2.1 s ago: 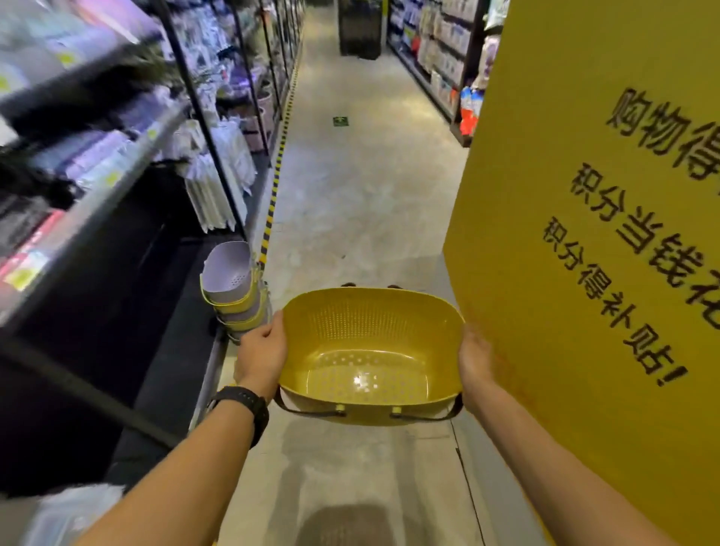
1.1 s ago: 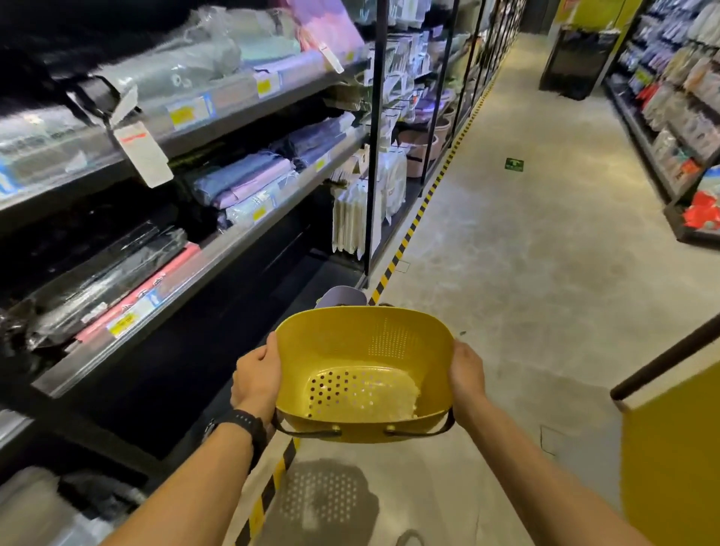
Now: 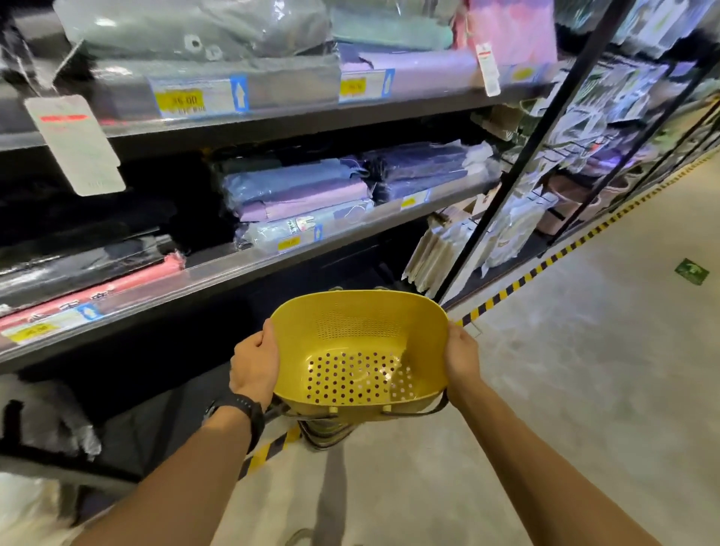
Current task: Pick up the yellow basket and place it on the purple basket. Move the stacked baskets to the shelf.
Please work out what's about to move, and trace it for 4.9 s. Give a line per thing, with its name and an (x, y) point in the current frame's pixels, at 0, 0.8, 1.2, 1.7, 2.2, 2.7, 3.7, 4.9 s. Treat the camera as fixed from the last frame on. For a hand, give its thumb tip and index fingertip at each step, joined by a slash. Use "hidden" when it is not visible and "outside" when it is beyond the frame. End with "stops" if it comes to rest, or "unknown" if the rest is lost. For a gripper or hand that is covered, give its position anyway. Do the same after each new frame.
yellow plastic basket: (360, 353) (365, 333) (349, 347) (347, 365) (344, 375) (344, 376) (343, 370) (343, 370)
left hand: (265, 318)/(278, 350) (299, 331)/(317, 356) (291, 353)/(310, 373) (295, 365)/(311, 375) (292, 381)/(299, 391) (292, 388)/(294, 393) (358, 463)/(318, 442) (335, 451)/(309, 445)
right hand: (453, 322)/(436, 328) (417, 283)/(410, 288) (395, 296)/(386, 300) (389, 321)/(380, 326) (384, 332)/(378, 336) (384, 332)/(379, 337) (419, 412)/(413, 365) (377, 418)/(372, 383)

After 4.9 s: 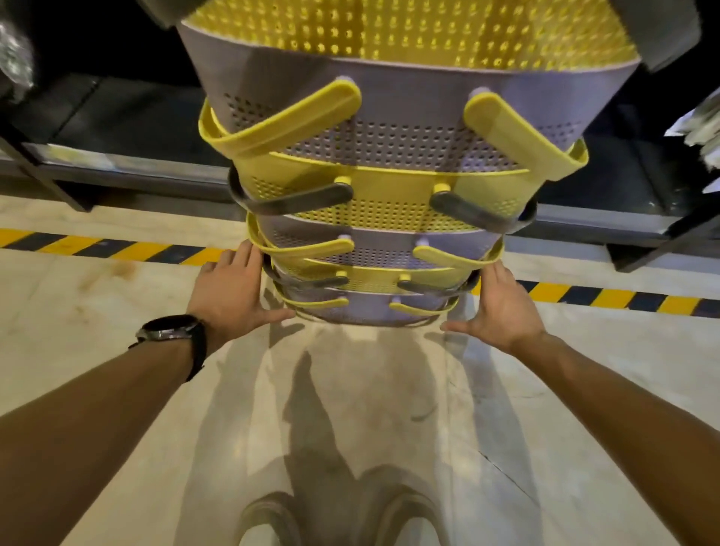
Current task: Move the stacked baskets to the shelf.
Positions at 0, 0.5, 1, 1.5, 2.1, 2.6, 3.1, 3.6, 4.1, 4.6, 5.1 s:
yellow plastic basket: (411, 32) (411, 32) (411, 32) (519, 41) hidden hidden hidden hidden hidden hidden hidden
stack of purple and yellow baskets: (385, 208) (375, 216) (375, 215) (380, 215) (380, 214) (380, 212) (376, 188) (366, 22) outside outside outside
left hand: (300, 313)/(261, 264) (314, 309)/(272, 247) (313, 310)/(271, 245) (325, 314)/(280, 246) (337, 306)/(315, 262) (333, 297)/(308, 263) (328, 284)/(299, 232) (309, 187)/(258, 109) (327, 118)/(287, 72) (342, 77)/(286, 29) (332, 107)/(295, 66)
right hand: (435, 326)/(471, 252) (427, 315)/(470, 244) (408, 323)/(447, 258) (406, 319)/(428, 270) (401, 315)/(422, 271) (400, 313)/(422, 273) (405, 288)/(445, 241) (418, 216)/(471, 159) (446, 125)/(514, 56) (440, 96)/(492, 41) (414, 127)/(460, 83)

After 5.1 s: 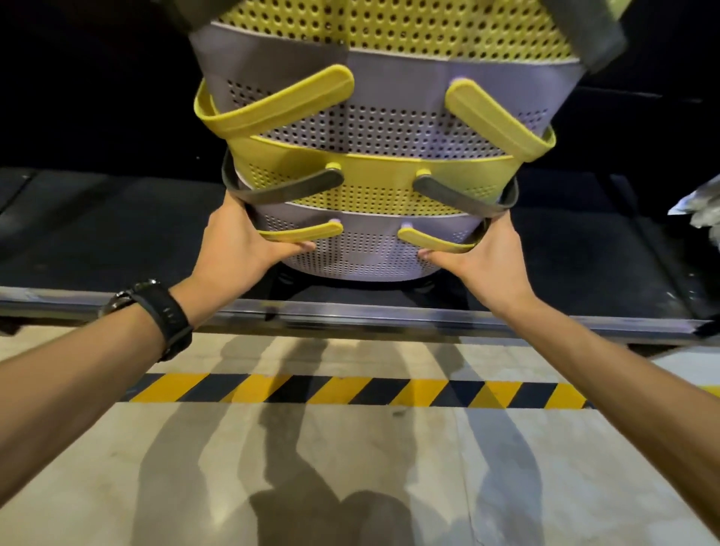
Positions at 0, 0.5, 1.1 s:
left hand: (319, 243)/(269, 184) (317, 252)/(274, 195) (321, 256)/(276, 202)
right hand: (419, 252)/(468, 197) (414, 259)/(458, 209) (415, 260)/(457, 209)

